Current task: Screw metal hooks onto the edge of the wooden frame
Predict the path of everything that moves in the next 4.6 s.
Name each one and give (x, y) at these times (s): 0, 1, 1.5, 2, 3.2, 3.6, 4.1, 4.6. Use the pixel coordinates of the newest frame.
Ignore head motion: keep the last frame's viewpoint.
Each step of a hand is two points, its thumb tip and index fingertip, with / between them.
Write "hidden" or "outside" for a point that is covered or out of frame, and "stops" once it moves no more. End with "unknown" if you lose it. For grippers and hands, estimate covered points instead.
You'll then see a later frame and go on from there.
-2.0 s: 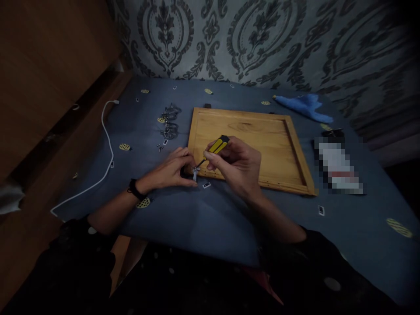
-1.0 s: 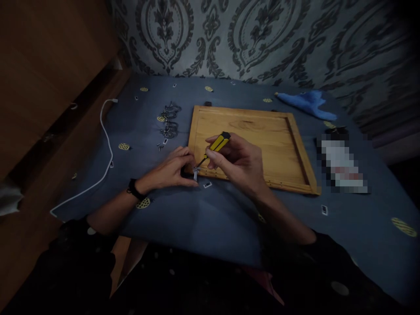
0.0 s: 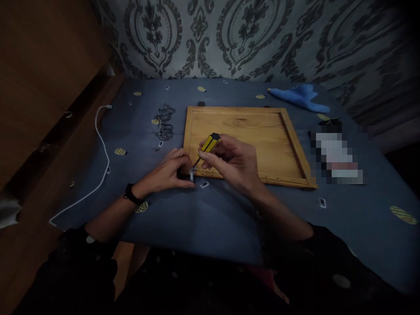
yellow and black screwdriver: (207, 148) (211, 147) (208, 147) (207, 148) (209, 147) (207, 149) (218, 140) (209, 146)
right hand: (195, 155)/(205, 154) (195, 152)/(212, 152) (195, 158)/(204, 153) (195, 158)/(202, 156) (195, 155)/(205, 154) (195, 156)/(208, 158) (201, 148)/(215, 148) (196, 153)/(211, 154)

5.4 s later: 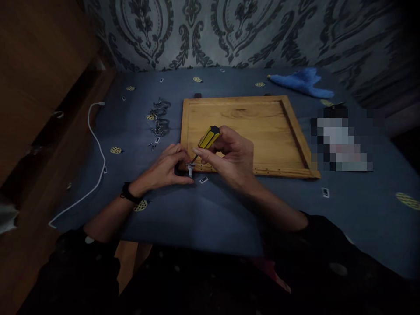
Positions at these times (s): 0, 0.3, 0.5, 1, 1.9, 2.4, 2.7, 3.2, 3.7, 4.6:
yellow and black screwdriver: (207, 142) (208, 143) (216, 138) (208, 142) (209, 140) (205, 142) (217, 136) (209, 141) (197, 146) (196, 146)
left hand: (197, 182)/(188, 166) (197, 182)/(188, 166) (196, 182)/(189, 166) (196, 183)/(189, 166) (196, 183)/(188, 167) (197, 182)/(189, 166) (197, 183)/(188, 166) (197, 182)/(189, 166) (196, 183)/(190, 166) (195, 163)/(190, 143)
right hand: (189, 150)/(208, 148) (190, 149)/(210, 148) (194, 144)/(214, 143) (190, 150)/(208, 147) (191, 148)/(205, 144) (189, 152)/(207, 156) (194, 142)/(208, 144) (192, 145)/(209, 151) (184, 153)/(192, 160) (187, 152)/(191, 159)

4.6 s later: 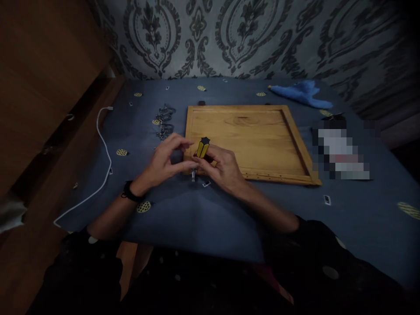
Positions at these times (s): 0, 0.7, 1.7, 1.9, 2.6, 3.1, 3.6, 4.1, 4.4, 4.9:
yellow and black screwdriver: (201, 151) (192, 144) (182, 139) (182, 138) (186, 141) (191, 141) (194, 140) (193, 141) stops
left hand: (200, 166)/(195, 147) (202, 147)/(196, 145) (190, 139)/(188, 130) (188, 139)/(184, 121) (191, 143)/(186, 123) (198, 147)/(196, 124) (202, 144)/(204, 122) (200, 144)/(200, 123) stops
right hand: (193, 156)/(195, 163) (207, 180)/(201, 175) (202, 181)/(192, 177) (202, 181)/(192, 176) (204, 180)/(191, 176) (204, 180)/(190, 176) (202, 180)/(189, 173) (203, 178)/(190, 173) (205, 179)/(190, 175) (207, 179)/(190, 179)

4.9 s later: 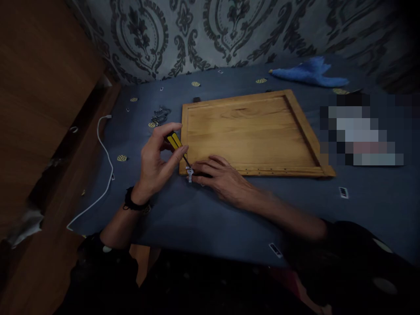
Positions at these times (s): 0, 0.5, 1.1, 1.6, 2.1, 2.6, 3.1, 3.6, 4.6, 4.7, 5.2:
left hand: (186, 147)/(183, 126) (187, 147)/(182, 126) (186, 145)/(185, 121) (187, 146)/(183, 120) (186, 149)/(175, 123) (180, 146)/(170, 115) (183, 150)/(177, 123) (190, 153)/(184, 129) (186, 149)/(182, 122) (181, 146)/(171, 112) (186, 151)/(184, 123)

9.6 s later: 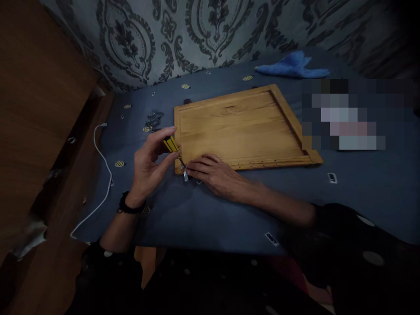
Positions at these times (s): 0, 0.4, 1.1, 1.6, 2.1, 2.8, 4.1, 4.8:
yellow and black screwdriver: (172, 147) (166, 143) (170, 147) (164, 154) (177, 168) (160, 148) (163, 151) (166, 146)
left hand: (181, 154)/(176, 130) (175, 150)/(167, 123) (181, 154)/(172, 130) (178, 153)/(175, 136) (190, 182)/(188, 167) (169, 142)/(169, 150) (177, 149)/(167, 149) (179, 154)/(169, 132)

